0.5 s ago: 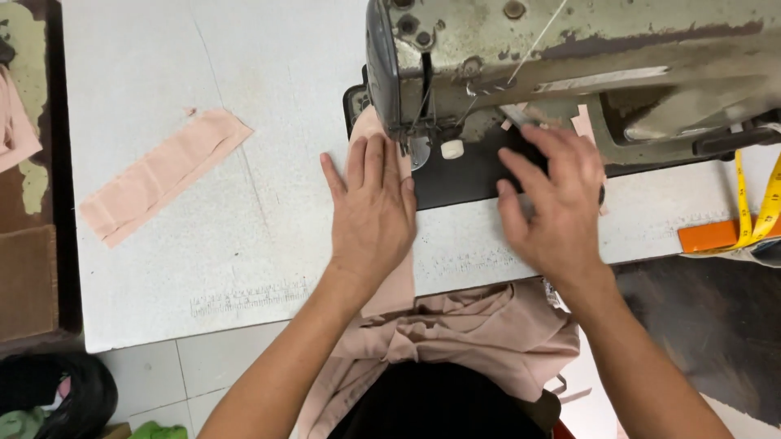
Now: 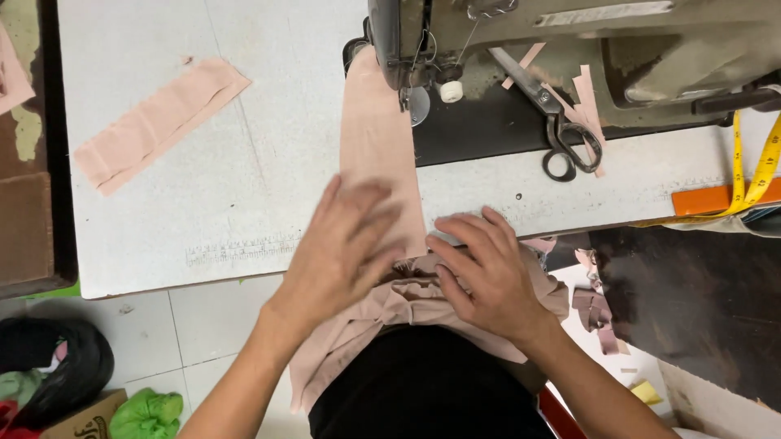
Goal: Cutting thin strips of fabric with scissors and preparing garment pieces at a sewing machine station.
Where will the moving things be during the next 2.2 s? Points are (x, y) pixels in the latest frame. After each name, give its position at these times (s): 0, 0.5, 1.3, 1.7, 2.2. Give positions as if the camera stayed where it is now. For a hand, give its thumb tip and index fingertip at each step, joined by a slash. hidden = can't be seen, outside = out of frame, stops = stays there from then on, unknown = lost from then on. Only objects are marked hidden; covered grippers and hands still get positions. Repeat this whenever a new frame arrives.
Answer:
wide pink fabric panel: (382, 156) (380, 149) (373, 121) (374, 96) (369, 53)
left hand: (399, 240)/(398, 207) (416, 227)/(400, 169) (412, 174)/(390, 107) (410, 152)/(386, 80) (402, 111)/(381, 44)
right hand: (440, 265)/(429, 241) (422, 265)/(416, 229) (409, 222)/(413, 177) (555, 154)/(576, 114) (662, 123)/(704, 82)

